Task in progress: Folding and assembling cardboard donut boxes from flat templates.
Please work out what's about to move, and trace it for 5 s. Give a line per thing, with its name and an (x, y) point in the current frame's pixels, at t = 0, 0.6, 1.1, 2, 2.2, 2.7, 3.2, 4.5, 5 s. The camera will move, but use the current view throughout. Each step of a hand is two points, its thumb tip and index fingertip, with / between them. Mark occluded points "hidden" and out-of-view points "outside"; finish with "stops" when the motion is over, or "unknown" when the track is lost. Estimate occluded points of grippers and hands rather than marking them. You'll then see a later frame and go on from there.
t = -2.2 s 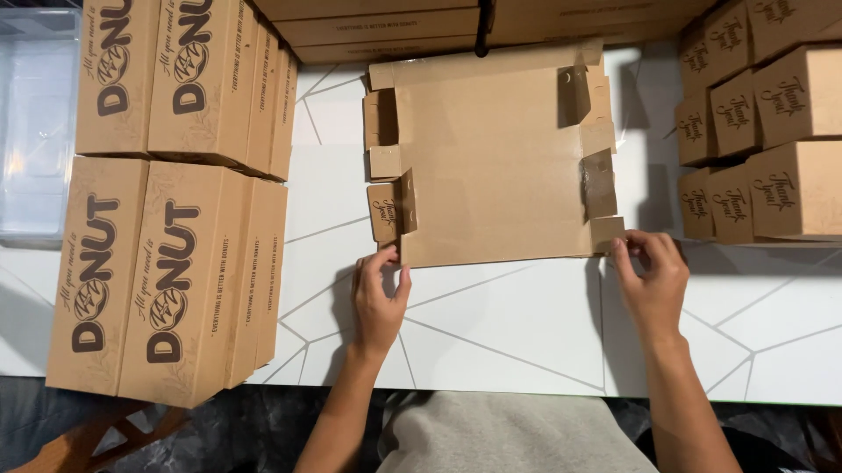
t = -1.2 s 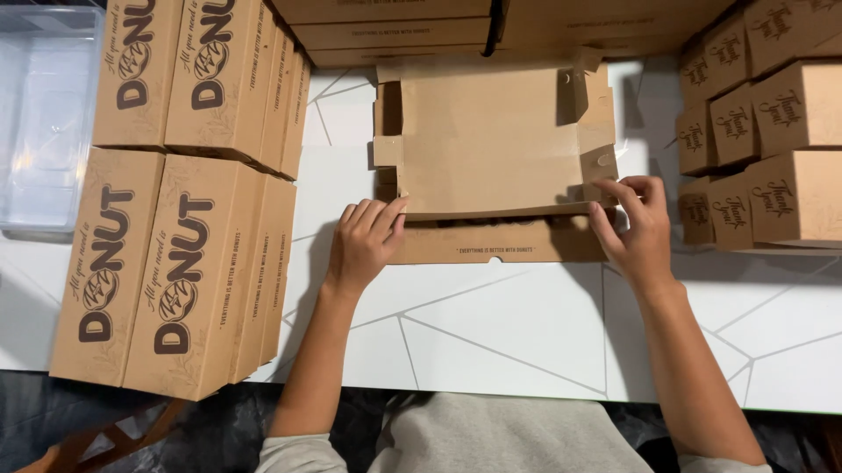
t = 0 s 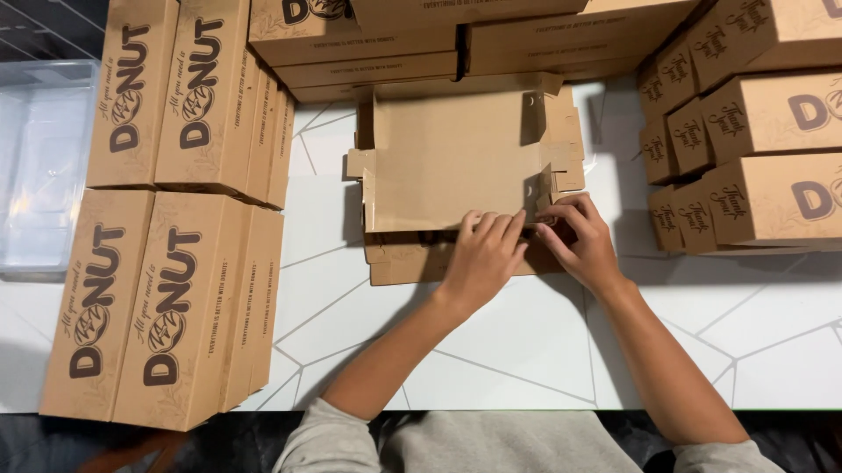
left hand: (523, 245)/(523, 216) (542, 230)/(537, 213) (542, 230)/(541, 209) (542, 235)/(543, 210) (542, 236)/(541, 212) (456, 239)/(465, 219) (395, 239)/(391, 239) (380, 237)/(390, 238) (386, 239)/(395, 239)
right hand: (538, 223)/(539, 210) (561, 213)/(569, 180) (564, 212)/(567, 183) (556, 211)/(557, 195) (551, 214)/(550, 201) (579, 213)/(572, 204) (426, 265)/(415, 247) (419, 248)/(398, 227) (418, 251)/(398, 229)

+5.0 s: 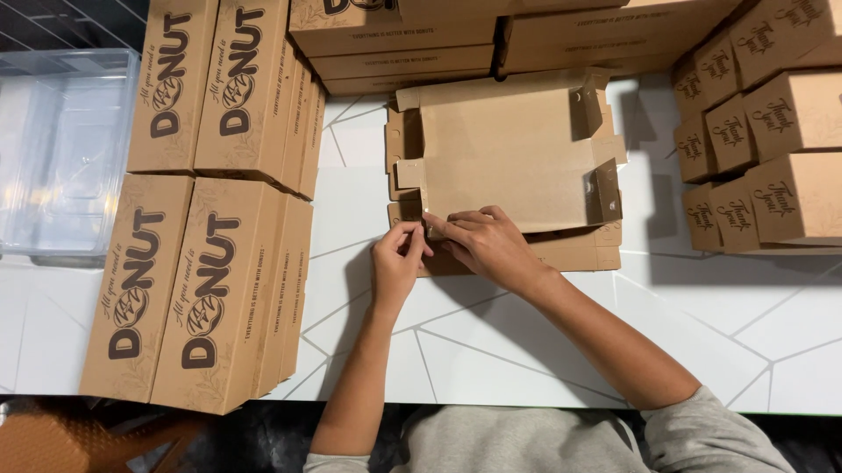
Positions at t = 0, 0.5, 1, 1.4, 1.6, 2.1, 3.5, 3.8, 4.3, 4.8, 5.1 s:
brown cardboard donut box template: (504, 155) (508, 155) (505, 159) (503, 159) (509, 157) (508, 160) (513, 170) (513, 169) (518, 160) (510, 156) (506, 156)
left hand: (418, 230)/(426, 231) (434, 230)/(422, 229) (423, 222)/(417, 216) (419, 182)/(391, 185) (431, 176)/(410, 169) (426, 160)/(408, 148) (423, 152)/(391, 120) (420, 141)/(370, 132) (442, 144)/(420, 144) (423, 146)/(399, 147) (417, 157)/(401, 165)
right hand: (449, 242)/(430, 220) (452, 241)/(439, 224) (628, 151)/(627, 142) (633, 160)/(624, 150) (619, 157)/(600, 147) (588, 143)/(604, 131) (597, 140)/(602, 122) (607, 129)/(613, 125) (618, 121)/(621, 115) (606, 132)/(602, 122) (594, 152)/(605, 137)

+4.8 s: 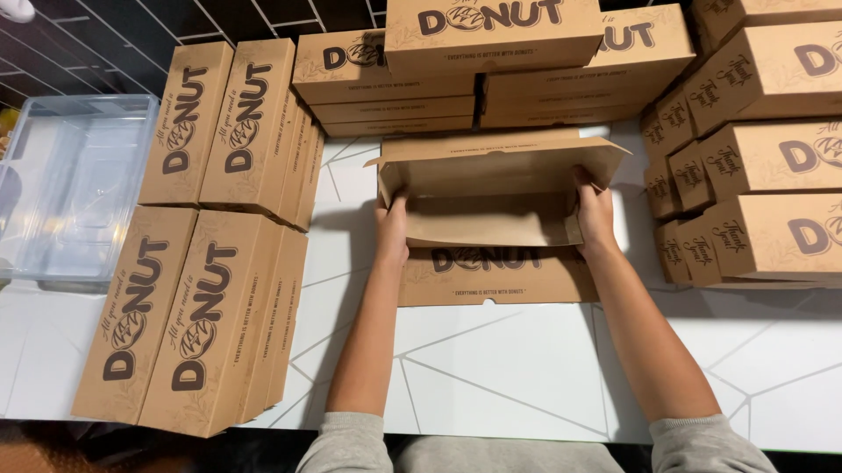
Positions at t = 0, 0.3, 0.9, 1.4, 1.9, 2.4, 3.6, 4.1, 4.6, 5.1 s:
brown cardboard donut box template: (492, 194) (491, 194) (491, 198) (487, 195) (492, 188) (494, 183) (462, 174) (457, 176) (457, 177) (461, 196)
left hand: (411, 184)/(390, 184) (406, 194)/(394, 201) (411, 190)/(412, 191) (405, 193)/(408, 196) (403, 178)/(412, 189) (417, 176)/(410, 182) (390, 182)/(377, 166) (492, 180)/(503, 180) (533, 182)/(529, 184) (537, 204)/(534, 202)
right hand: (580, 173)/(577, 164) (573, 192)/(583, 178) (570, 178)/(582, 170) (562, 184)/(567, 179) (570, 165)/(584, 171) (572, 187)/(577, 184) (547, 178)/(545, 162) (537, 184)/(539, 169) (543, 186)/(538, 176) (541, 195)/(542, 187)

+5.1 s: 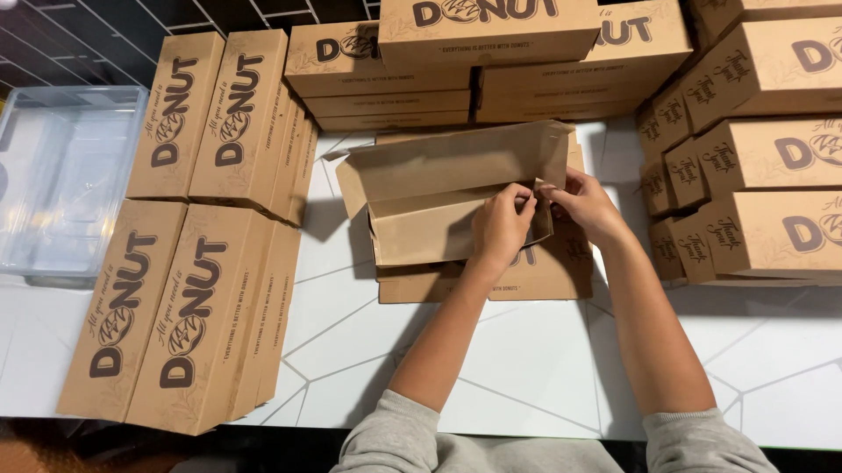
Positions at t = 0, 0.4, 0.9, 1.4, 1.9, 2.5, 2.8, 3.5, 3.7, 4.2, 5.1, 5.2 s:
brown cardboard donut box template: (455, 192) (456, 187) (454, 187) (454, 189) (455, 191) (456, 193) (471, 178) (490, 159) (493, 160) (491, 189) stops
left hand: (532, 200)/(529, 198) (532, 198)/(530, 194) (533, 200)/(531, 197) (534, 200)/(532, 198) (539, 204)/(531, 198) (534, 217)/(535, 209) (496, 219)/(502, 215) (404, 206)/(394, 188) (411, 207)/(402, 187) (407, 198)/(402, 198) stops
right hand: (537, 191)/(537, 183) (539, 194)/(539, 179) (535, 197)/(538, 180) (535, 192)/(540, 179) (530, 192)/(533, 189) (538, 192)/(539, 190) (548, 194)/(552, 181) (547, 174)/(548, 138) (440, 203)/(420, 176) (419, 201)/(416, 195) (416, 195)/(422, 193) (419, 198)/(426, 194)

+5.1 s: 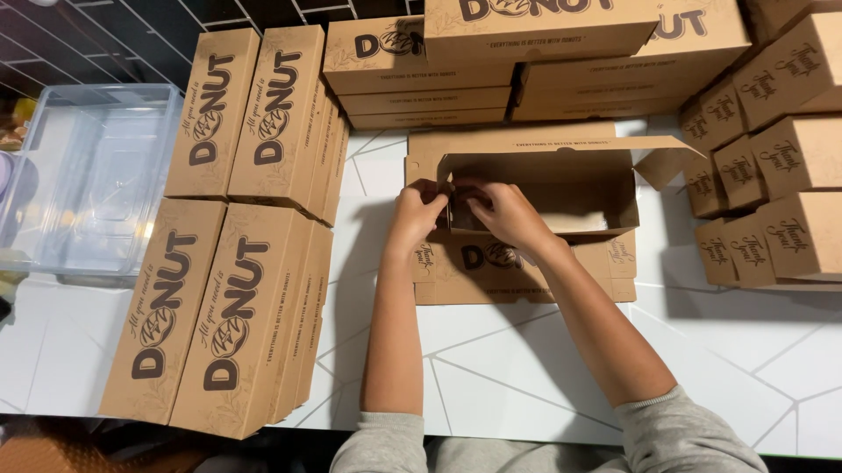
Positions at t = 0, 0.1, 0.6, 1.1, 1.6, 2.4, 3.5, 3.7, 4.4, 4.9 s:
brown cardboard donut box template: (541, 188) (542, 188) (544, 191) (530, 193) (514, 180) (496, 185) (453, 197) stops
left hand: (443, 200)/(440, 198) (442, 202)/(439, 200) (451, 196)/(447, 194) (437, 204)/(428, 186) (416, 182)/(416, 198) (486, 167)/(478, 181) (547, 193)/(527, 202) (547, 192)/(529, 199) (553, 192)/(538, 198) (548, 192)/(539, 195)
right hand: (460, 196)/(464, 193) (463, 198)/(467, 194) (468, 205)/(478, 207) (479, 209)/(480, 202) (628, 169)/(653, 121) (624, 151)/(620, 143) (571, 185)/(566, 178) (569, 189)/(563, 181) (561, 193)/(557, 182) (556, 200)/(552, 183)

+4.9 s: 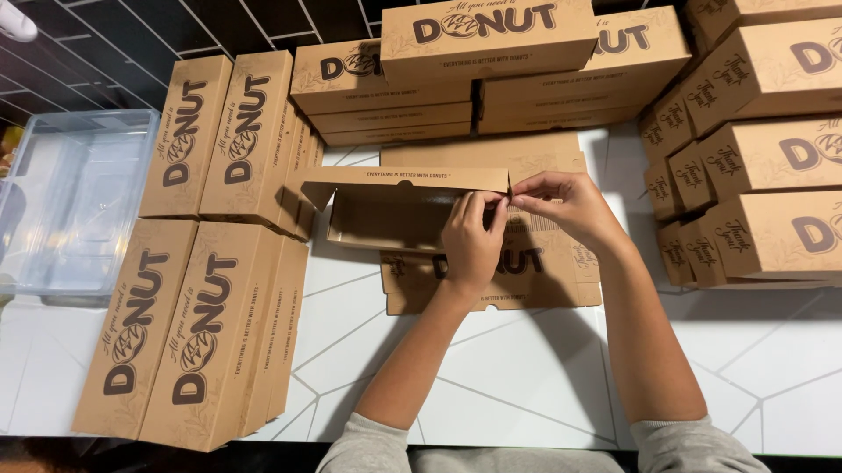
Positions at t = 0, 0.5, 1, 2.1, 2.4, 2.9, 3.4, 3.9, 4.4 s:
brown cardboard donut box template: (416, 209) (416, 206) (451, 183) (578, 193) (580, 187) (574, 183) stops
left hand: (506, 200)/(498, 203) (504, 202)/(489, 204) (495, 196)/(508, 182) (474, 212)/(485, 192) (478, 203)/(486, 192) (467, 195)/(469, 185) (482, 196)/(479, 191) (485, 201)/(482, 195) (490, 203)/(491, 190)
right hand: (513, 207)/(510, 192) (522, 198)/(509, 184) (546, 188)/(551, 154) (490, 200)/(507, 226) (500, 197)/(508, 224) (507, 202)/(517, 191) (502, 206)/(505, 190) (497, 208)/(502, 189) (495, 205)/(499, 188)

